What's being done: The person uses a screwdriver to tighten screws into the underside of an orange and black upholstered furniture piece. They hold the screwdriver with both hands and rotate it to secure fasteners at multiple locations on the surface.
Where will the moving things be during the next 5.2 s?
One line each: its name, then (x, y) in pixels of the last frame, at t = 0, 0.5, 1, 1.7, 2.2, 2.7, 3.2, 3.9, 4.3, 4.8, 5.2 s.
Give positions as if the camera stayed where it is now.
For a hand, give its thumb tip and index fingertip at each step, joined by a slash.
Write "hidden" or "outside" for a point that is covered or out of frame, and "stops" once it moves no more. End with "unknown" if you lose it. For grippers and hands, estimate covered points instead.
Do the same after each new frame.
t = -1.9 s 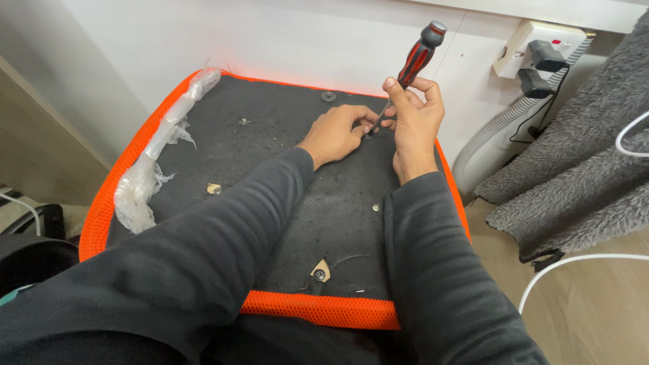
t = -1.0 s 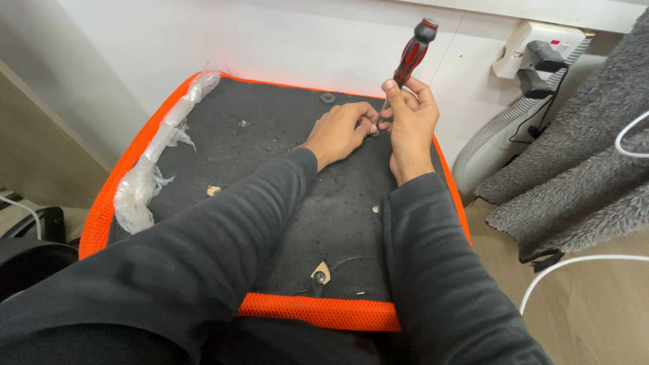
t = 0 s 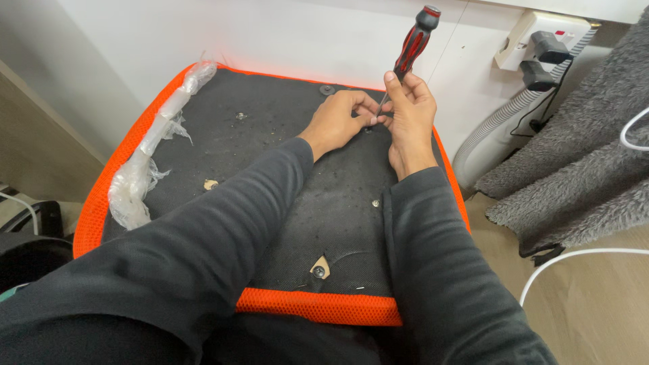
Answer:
red and black screwdriver: (408, 56) (401, 50) (405, 52) (400, 52) (410, 53) (407, 52) (397, 50) (408, 56) (432, 65) (429, 68) (384, 94)
left hand: (373, 118)/(376, 112) (370, 121)/(373, 122) (373, 122)/(370, 120) (373, 123)/(370, 118) (374, 125)/(371, 124) (372, 122)/(373, 119) (370, 117)/(375, 119) (369, 133)/(374, 118) (372, 133)/(370, 122) (367, 133)/(371, 126) (367, 135)/(366, 131)
right hand: (388, 74)/(392, 76) (392, 73)/(399, 74) (387, 76)/(396, 76) (385, 76)/(394, 72) (388, 76)/(396, 74) (389, 76)/(398, 71) (392, 76)/(391, 67) (386, 76)/(396, 72) (412, 78)/(419, 83) (417, 81)/(419, 85) (378, 113)/(395, 105)

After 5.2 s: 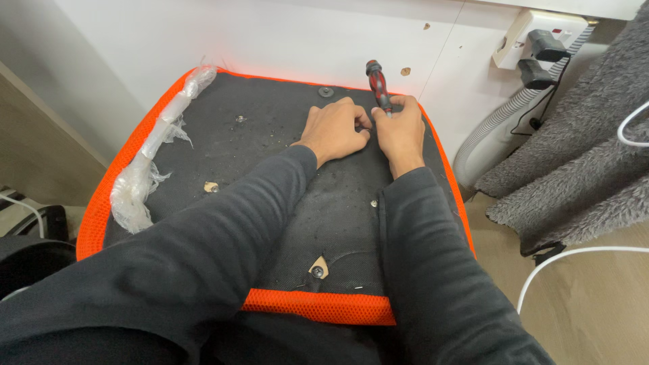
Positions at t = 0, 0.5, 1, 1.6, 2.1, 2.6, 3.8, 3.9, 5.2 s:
red and black screwdriver: (382, 95) (372, 104) (374, 103) (403, 53) (407, 43) (407, 53) (405, 63) (417, 59) (422, 72)
right hand: (377, 113)/(393, 106) (378, 126)/(392, 108) (385, 117)/(401, 99) (397, 85)/(413, 70) (374, 91)/(396, 62) (381, 99)/(400, 74) (382, 99)/(399, 77) (388, 97)/(404, 75) (387, 94)/(399, 74)

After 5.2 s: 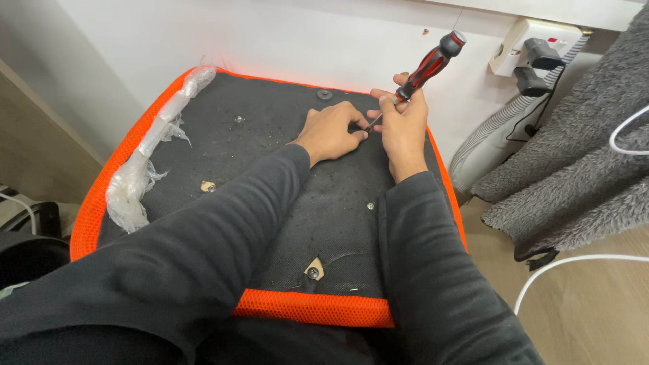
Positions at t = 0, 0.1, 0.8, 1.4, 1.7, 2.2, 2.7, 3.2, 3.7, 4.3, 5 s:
red and black screwdriver: (421, 77) (423, 77) (422, 87) (437, 90) (416, 91) (402, 98) (374, 111) (371, 114) stops
right hand: (386, 97)/(397, 78) (384, 99)/(399, 79) (388, 91)/(390, 81) (408, 89)/(406, 83) (392, 101)/(401, 97) (384, 110)/(404, 102) (367, 125)/(386, 109) (381, 132)/(390, 110) (391, 132)/(386, 112) (378, 127)/(382, 120) (380, 115)/(381, 110)

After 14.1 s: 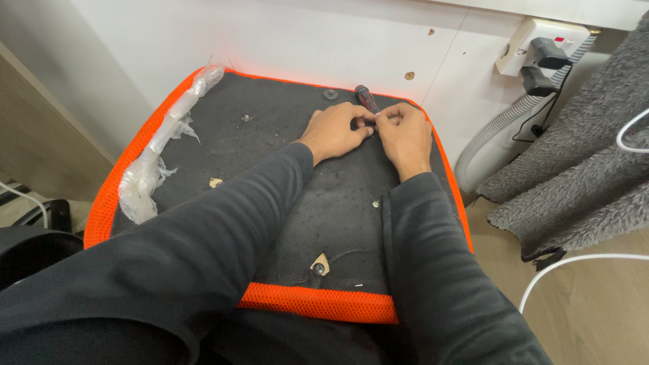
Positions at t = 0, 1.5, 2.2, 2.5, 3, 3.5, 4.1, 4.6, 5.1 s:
left hand: (370, 131)/(374, 121) (376, 133)/(365, 132) (373, 131)/(370, 129) (374, 131)/(367, 126) (372, 132)/(371, 128) (374, 132)/(367, 131) (374, 130)/(367, 129) stops

